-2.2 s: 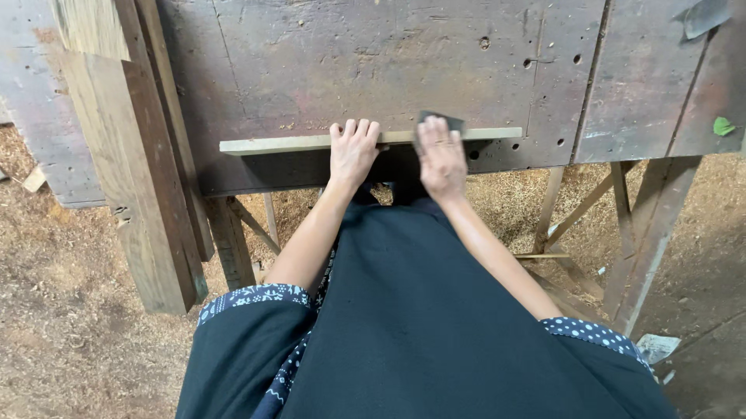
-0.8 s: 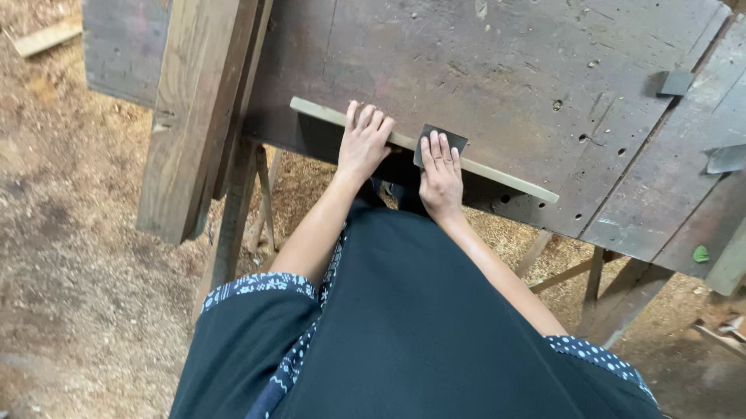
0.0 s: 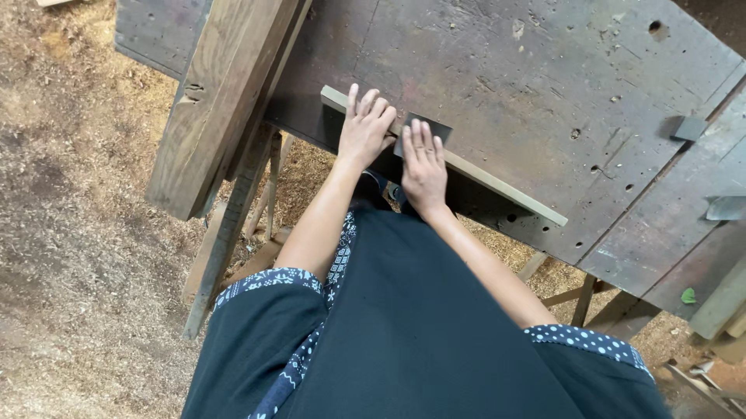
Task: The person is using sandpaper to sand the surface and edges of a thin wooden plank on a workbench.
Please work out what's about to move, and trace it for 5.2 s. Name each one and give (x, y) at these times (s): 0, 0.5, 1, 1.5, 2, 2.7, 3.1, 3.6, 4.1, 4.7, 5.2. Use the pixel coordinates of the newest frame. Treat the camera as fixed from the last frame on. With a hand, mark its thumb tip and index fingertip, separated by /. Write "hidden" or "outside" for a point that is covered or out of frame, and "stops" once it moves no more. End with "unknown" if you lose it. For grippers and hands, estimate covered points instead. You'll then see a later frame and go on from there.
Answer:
thin light wooden plank: (438, 155) (432, 148) (430, 149) (430, 151) (433, 156) (432, 147) (425, 149) (421, 144) (420, 138) (412, 134) (406, 134)
dark square of sandpaper: (424, 136) (440, 146) (459, 158) (432, 140) (388, 114) (417, 124) (439, 144) (455, 151) (473, 157) (453, 147) (432, 139)
left hand: (393, 133)/(392, 115) (375, 128)/(380, 107) (373, 129)/(373, 107) (359, 130)/(359, 103) (359, 117)/(359, 102) (360, 127)/(362, 101) (353, 127)/(357, 102) (379, 133)/(393, 115) (384, 136)/(396, 115) (396, 135)/(402, 120) (399, 131)/(408, 121)
right hand: (413, 156)/(409, 127) (427, 166)/(427, 136) (444, 180)/(447, 147) (417, 161)/(416, 131) (375, 136)/(369, 106) (402, 146)/(401, 116) (424, 166)/(427, 136) (442, 171)/(445, 138) (451, 165)/(465, 140) (429, 155)/(443, 132) (415, 160)/(421, 130)

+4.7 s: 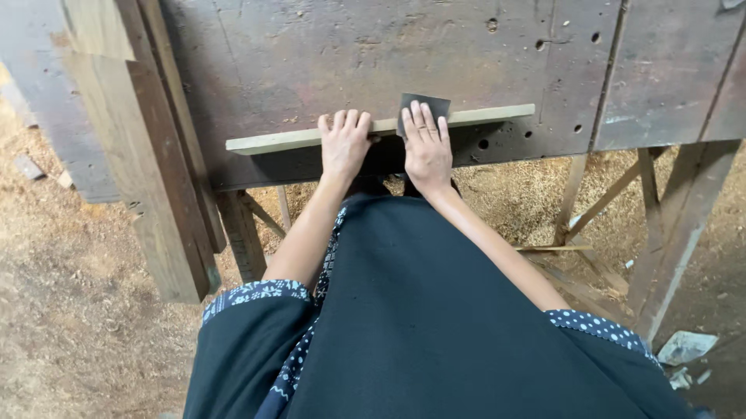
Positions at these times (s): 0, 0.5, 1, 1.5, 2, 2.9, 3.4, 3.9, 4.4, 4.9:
thin light wooden plank: (382, 126) (377, 129) (375, 128) (371, 127) (366, 130) (344, 129) (343, 129) (348, 123) (356, 119) (345, 124)
dark square of sandpaper: (423, 115) (401, 119) (417, 129) (435, 117) (422, 123) (453, 116) (435, 120) (440, 115) (468, 103) (434, 115)
left hand: (369, 136)/(365, 119) (370, 130)/(371, 117) (374, 134)/(377, 118) (390, 126)/(389, 115) (380, 132)/(382, 119) (380, 136)/(380, 118) (380, 132)/(384, 115) (369, 130)/(366, 106) (365, 129)/(358, 108) (368, 132)/(357, 112)
right hand: (407, 136)/(406, 108) (398, 147)/(386, 119) (416, 154)/(402, 124) (426, 138)/(421, 109) (409, 145)/(406, 115) (431, 131)/(439, 106) (424, 139)/(422, 114) (425, 136)/(425, 109) (446, 120)/(452, 95) (414, 135)/(418, 110)

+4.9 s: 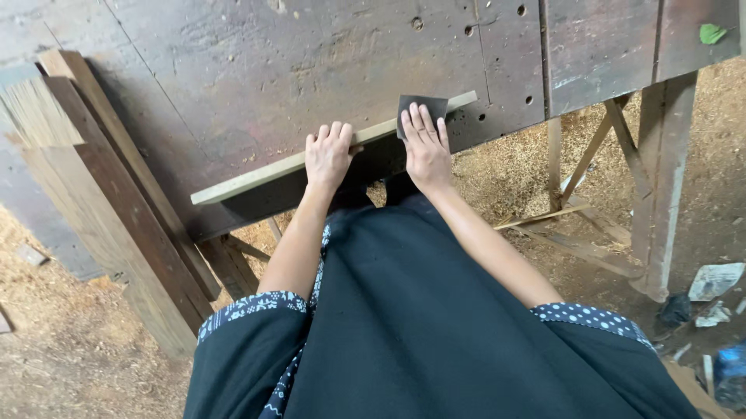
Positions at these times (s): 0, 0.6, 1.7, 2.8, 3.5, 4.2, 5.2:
thin light wooden plank: (338, 144) (341, 142) (333, 146) (341, 140) (344, 143) (352, 137) (358, 132)
dark square of sandpaper: (422, 115) (444, 105) (439, 105) (425, 113) (432, 113) (437, 102) (409, 106)
left hand: (362, 146)/(347, 130) (362, 147)/(349, 132) (389, 137)/(378, 120) (394, 133)/(381, 114) (377, 143)/(360, 126) (377, 142)/(359, 122) (365, 144)/(343, 126)
right hand: (407, 139)/(405, 114) (431, 122)/(427, 98) (428, 124)/(425, 101) (417, 134)/(409, 110) (422, 135)/(416, 112) (425, 124)/(422, 100) (406, 130)/(394, 106)

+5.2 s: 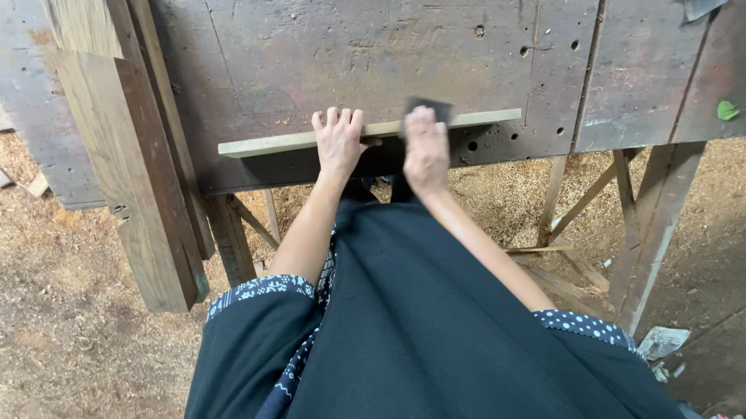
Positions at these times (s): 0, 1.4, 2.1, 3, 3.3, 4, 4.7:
thin light wooden plank: (371, 130) (390, 130) (389, 124) (376, 134) (377, 131) (363, 135) (378, 133)
dark square of sandpaper: (427, 116) (386, 120) (389, 118) (410, 129) (424, 122) (438, 123) (431, 121)
left hand: (375, 143)/(357, 121) (358, 137)/(350, 120) (352, 137)/(345, 121) (370, 143)/(350, 125) (374, 146)/(355, 126) (374, 145)/(356, 123) (360, 145)/(346, 121)
right hand: (419, 138)/(412, 113) (390, 146)/(372, 124) (397, 141)/(376, 121) (408, 155)/(395, 132) (420, 144)/(410, 121) (427, 145)/(421, 122) (426, 146)/(416, 122)

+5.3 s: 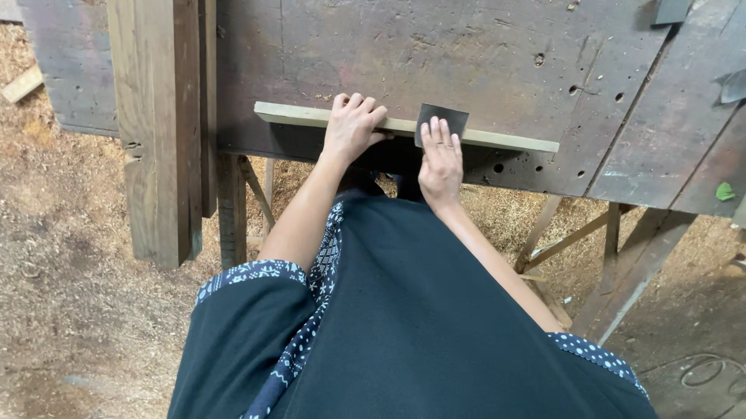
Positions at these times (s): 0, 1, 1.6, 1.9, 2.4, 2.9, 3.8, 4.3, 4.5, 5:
thin light wooden plank: (404, 129) (422, 135) (419, 139) (413, 140) (407, 135) (406, 123) (420, 94) (447, 97) (450, 99) (467, 101)
dark square of sandpaper: (441, 125) (398, 126) (417, 137) (472, 140) (437, 131) (429, 132) (447, 113) (449, 134) (452, 136) (416, 120)
left hand: (386, 138)/(380, 117) (367, 131)/(362, 113) (367, 141)/(359, 121) (363, 143)/(363, 119) (397, 139)/(408, 129) (400, 130)/(412, 118) (429, 90)/(397, 66) (450, 81)/(453, 46) (455, 80)/(464, 49) (465, 111)/(486, 87)
right hand: (431, 153)/(425, 124) (402, 151)/(381, 129) (409, 164)/(402, 137) (457, 154)/(458, 131) (440, 156)/(435, 129) (436, 152)/(435, 130) (439, 136)/(446, 117) (438, 135)/(448, 119) (445, 133)/(452, 120) (418, 148)/(416, 118)

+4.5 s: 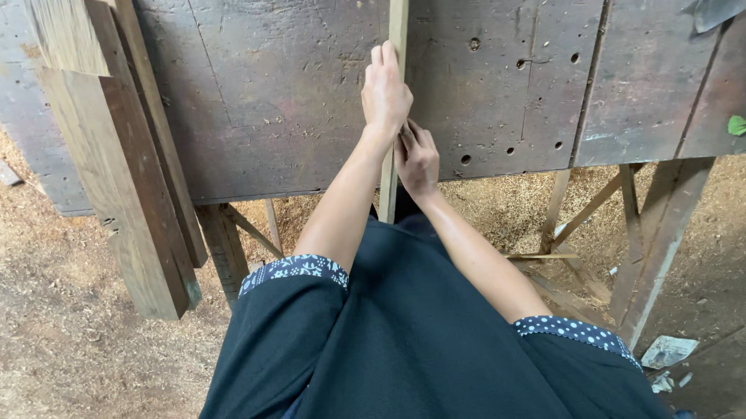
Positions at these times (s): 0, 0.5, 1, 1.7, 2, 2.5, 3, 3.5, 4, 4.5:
thin light wooden plank: (394, 102) (410, 101) (403, 111) (397, 133) (393, 148) (381, 161) (365, 164) stops
dark square of sandpaper: (406, 137) (364, 132) (358, 146) (380, 147) (390, 148) (388, 167) (413, 159) (407, 165) (425, 162) (443, 161)
left hand: (394, 83)/(393, 52) (414, 110)/(426, 82) (401, 127)/(416, 97) (417, 154)/(399, 106) (373, 179)/(365, 131) (351, 175)/(364, 158) (341, 176)/(357, 159) (369, 171)/(380, 153) (359, 176)/(374, 157) (364, 177)/(376, 159)
right hand: (398, 137)/(402, 122) (375, 158)/(364, 130) (393, 166)/(381, 158) (380, 164)/(375, 144) (398, 170)/(394, 142) (397, 190)/(386, 164) (402, 177)/(405, 153) (409, 183)/(400, 161) (400, 178)/(411, 160) (417, 167)/(427, 148)

